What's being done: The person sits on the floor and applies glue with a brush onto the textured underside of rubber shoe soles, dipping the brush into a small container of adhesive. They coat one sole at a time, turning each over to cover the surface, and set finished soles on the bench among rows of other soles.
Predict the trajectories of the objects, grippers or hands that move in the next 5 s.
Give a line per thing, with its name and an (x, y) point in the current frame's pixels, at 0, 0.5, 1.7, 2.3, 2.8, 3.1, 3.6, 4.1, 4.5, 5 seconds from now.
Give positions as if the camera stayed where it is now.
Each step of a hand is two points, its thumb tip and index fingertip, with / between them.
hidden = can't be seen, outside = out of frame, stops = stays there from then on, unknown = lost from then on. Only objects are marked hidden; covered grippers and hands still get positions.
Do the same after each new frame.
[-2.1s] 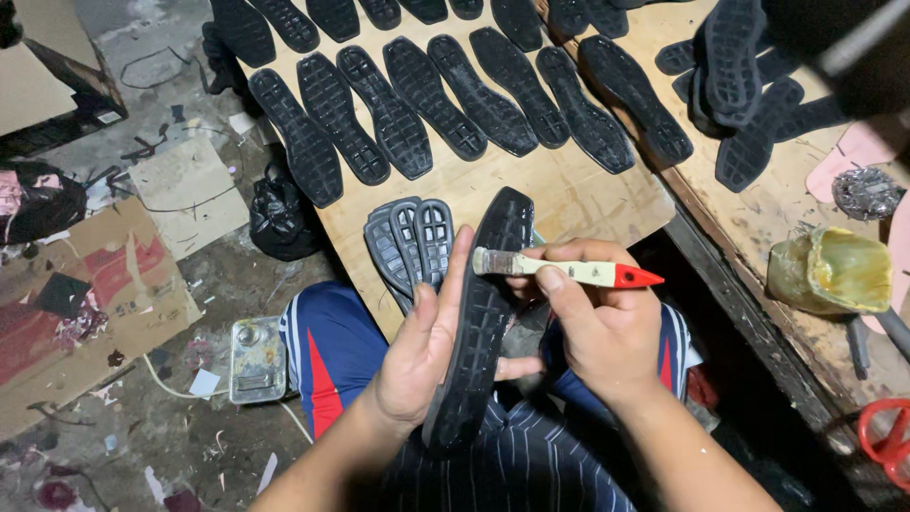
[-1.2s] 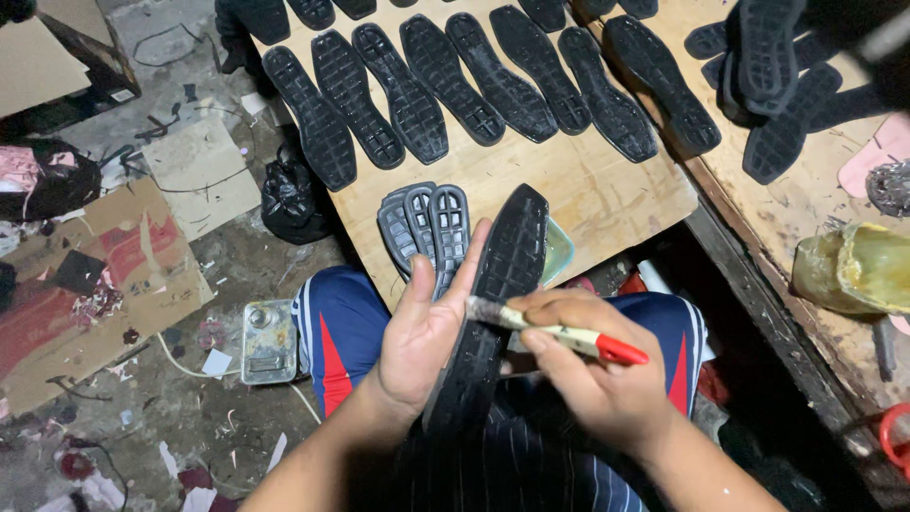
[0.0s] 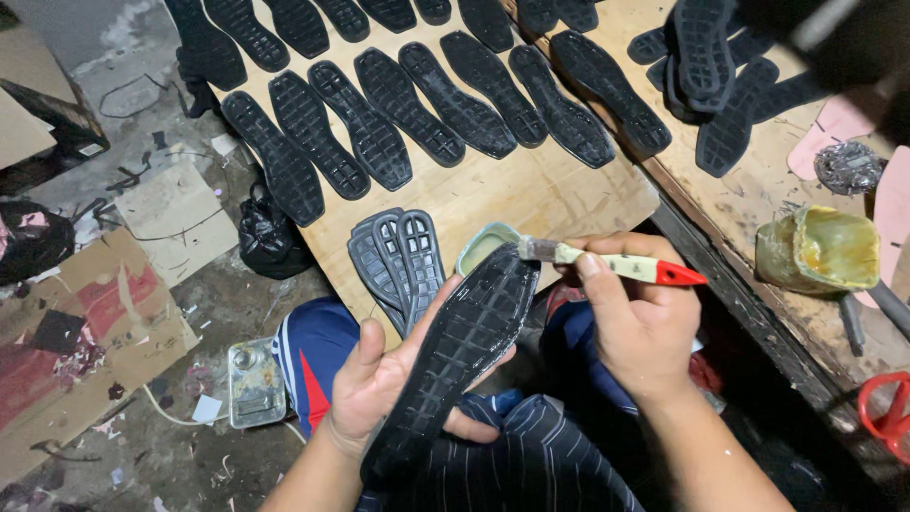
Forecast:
black rubber shoe sole: (452, 363) (441, 359) (433, 371) (439, 350) (412, 332) (407, 342) (413, 339) (439, 354) (446, 318) (443, 280)
cream brush with red tip: (611, 263) (576, 271) (629, 275) (576, 365) (587, 287) (520, 272) (581, 303) (592, 280) (556, 312) (530, 366)
left hand: (363, 316)/(461, 284) (360, 317)/(449, 276) (347, 338)/(440, 293) (365, 324)/(438, 279) (343, 304)/(429, 279) (323, 316)/(421, 284) (340, 345)/(427, 299) (380, 368)/(449, 296) (378, 296)/(453, 265) (374, 249)/(445, 218)
right hand: (590, 266)/(597, 251) (545, 292)/(543, 275) (609, 274)/(610, 259) (550, 362)/(549, 349) (565, 298)/(566, 280) (510, 284)/(512, 268) (575, 290)/(566, 289) (569, 291)/(575, 271) (535, 331)/(531, 310) (506, 385)/(505, 358)

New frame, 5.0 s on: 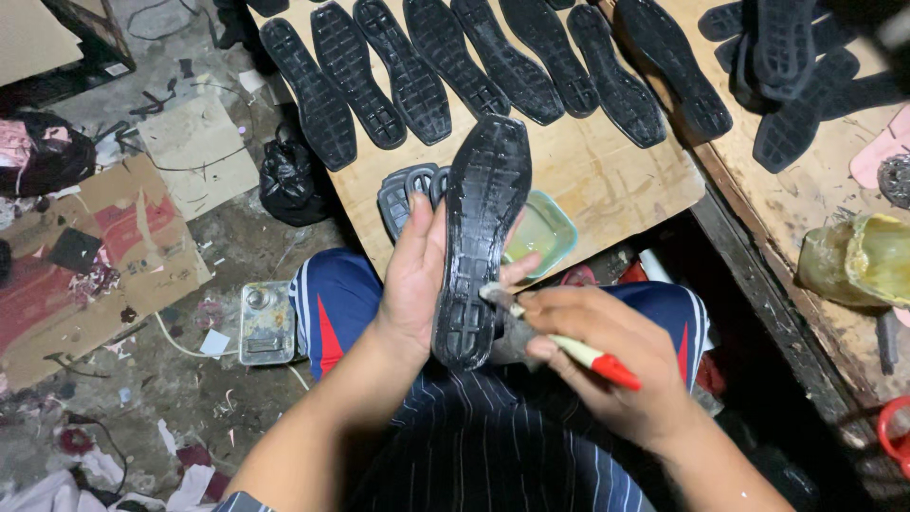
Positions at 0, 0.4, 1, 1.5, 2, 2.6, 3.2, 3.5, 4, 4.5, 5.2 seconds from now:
black rubber shoe sole: (478, 242) (457, 211) (465, 223) (512, 277) (494, 320) (475, 335) (458, 327) (457, 313) (436, 300) (418, 292) (425, 288)
cream brush with red tip: (562, 338) (555, 375) (518, 386) (565, 318) (666, 241) (710, 226) (681, 250) (632, 286) (611, 226) (594, 225) (594, 225)
left hand: (412, 199)/(487, 177) (381, 170)/(459, 138) (402, 184)/(466, 153) (424, 217)/(521, 201) (410, 259)/(519, 252) (388, 280)/(493, 271) (368, 267)/(476, 259) (369, 264)/(469, 247) (359, 262)/(453, 247) (370, 260)/(433, 239) (421, 292)/(399, 228)
right hand: (534, 355)/(538, 327) (528, 386)/(534, 357) (500, 397)/(491, 372) (542, 330)/(543, 307) (618, 249)/(627, 229) (660, 229)/(663, 218) (651, 253)/(651, 240) (601, 292)/(603, 274) (619, 215)/(607, 229) (626, 232)/(603, 243) (481, 426)/(490, 317)

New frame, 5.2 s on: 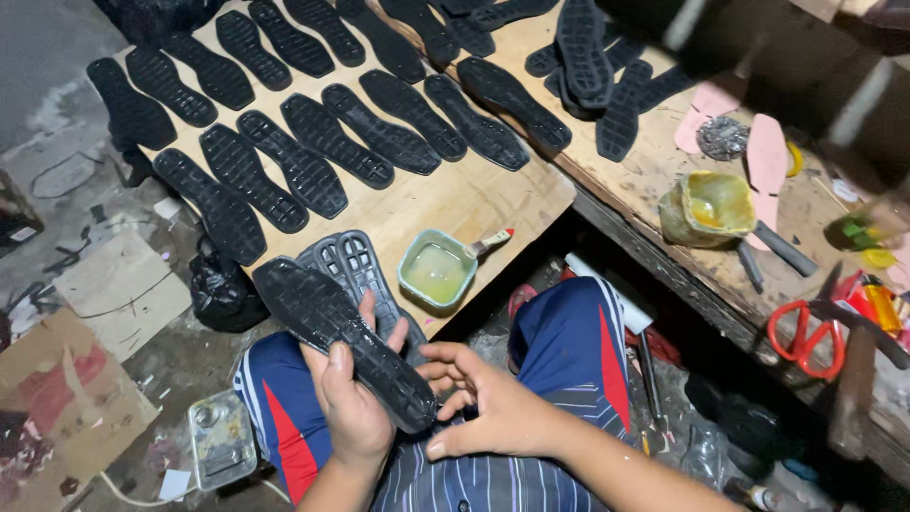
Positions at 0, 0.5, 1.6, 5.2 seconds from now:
black rubber shoe sole: (346, 341) (355, 361) (391, 338) outside
left hand: (339, 346)/(310, 296) (351, 377)/(316, 321) (393, 355)/(362, 301) unknown
right hand: (434, 454)/(421, 351) (425, 470)/(429, 360) (469, 422)/(457, 344) outside

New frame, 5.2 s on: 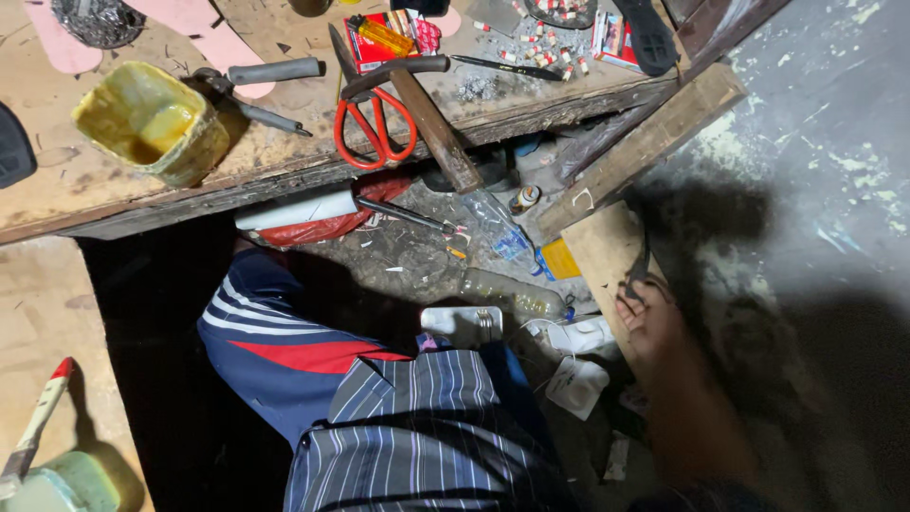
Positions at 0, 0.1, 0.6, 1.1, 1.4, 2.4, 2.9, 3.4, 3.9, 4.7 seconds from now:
black rubber shoe sole: (638, 263) (636, 258) (609, 225) hidden hidden hidden hidden hidden hidden hidden
cream brush with red tip: (38, 424) (38, 424) (38, 424) (38, 424) (38, 424) (14, 399) (21, 500) (39, 488) outside outside
right hand: (635, 276)/(638, 267) (624, 265)/(629, 263) (561, 237)/(608, 246) (536, 233)/(567, 252) (348, 258)/(352, 271) (33, 344)/(55, 353) (75, 481)/(63, 462) (85, 448)/(75, 432) (60, 500)/(27, 492) outside

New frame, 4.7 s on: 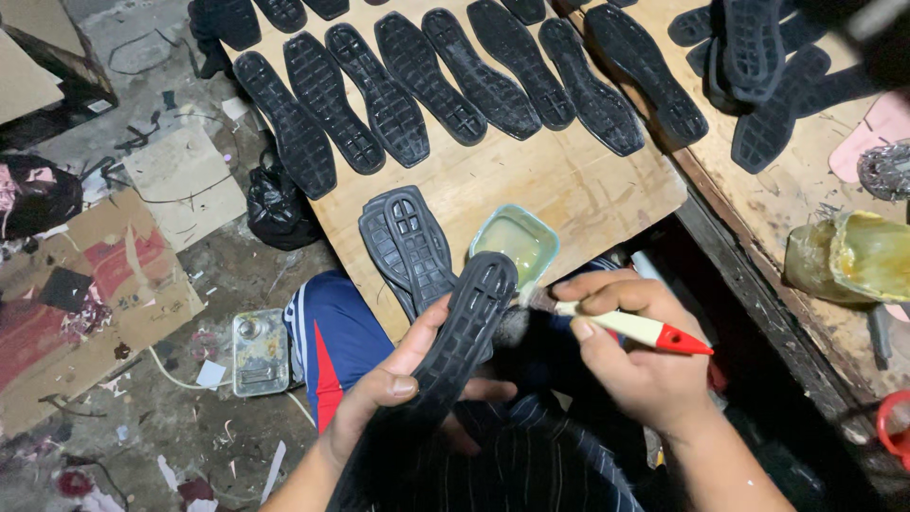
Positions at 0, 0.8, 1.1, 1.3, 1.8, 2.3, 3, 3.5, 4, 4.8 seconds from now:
cream brush with red tip: (614, 321) (612, 303) (601, 301) (576, 336) (593, 285) (537, 243) (620, 277) (613, 258) (583, 304) (556, 372)
black rubber shoe sole: (434, 373) (454, 366) (473, 359) (466, 362) (451, 367) (432, 300) (462, 312) (468, 325) (465, 314) (462, 288)
left hand: (404, 385)/(469, 297) (429, 409)/(466, 292) (456, 423)/(477, 306) (441, 412)/(475, 295) (422, 378)/(458, 288) (390, 286)/(449, 239) (412, 346)/(484, 252) (415, 367)/(496, 268) (406, 343)/(488, 252) (417, 297)/(485, 215)
right hand: (575, 328)/(586, 310) (586, 296)/(602, 292) (578, 289)/(588, 291) (551, 328)/(563, 323) (572, 277)/(588, 270) (520, 254)/(531, 242) (610, 279)/(607, 262) (587, 268)/(587, 254) (565, 320)/(561, 304) (534, 376)/(535, 357)

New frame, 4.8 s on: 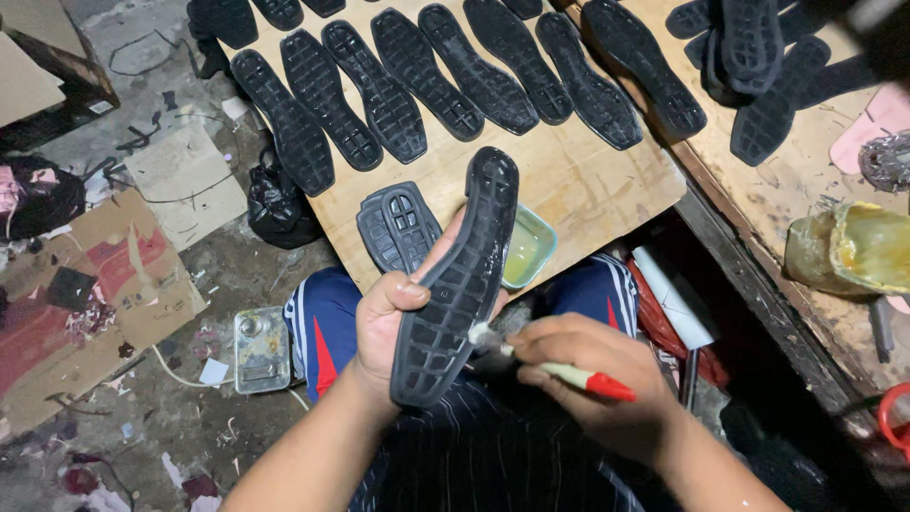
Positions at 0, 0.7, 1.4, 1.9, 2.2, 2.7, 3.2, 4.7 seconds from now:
cream brush with red tip: (552, 366) (526, 390) (534, 249) (604, 285) (538, 308) (521, 338) (537, 362) (625, 253)
black rubber shoe sole: (458, 282) (459, 234) (429, 244) (460, 238) (478, 226) (477, 226) (467, 220) (444, 238)
left hand: (413, 292)/(481, 209) (417, 255)/(456, 166) (353, 220)/(420, 176) (380, 207)/(451, 169) (396, 203)/(462, 158) (389, 195)/(464, 156) (363, 188)/(449, 141) (338, 198)/(456, 161)
right hand: (531, 370)/(532, 350) (507, 386)/(506, 362) (524, 256)/(531, 240) (587, 292)/(586, 274) (518, 316)/(519, 299) (502, 350)/(501, 333) (518, 376)/(515, 363) (610, 249)/(602, 241)

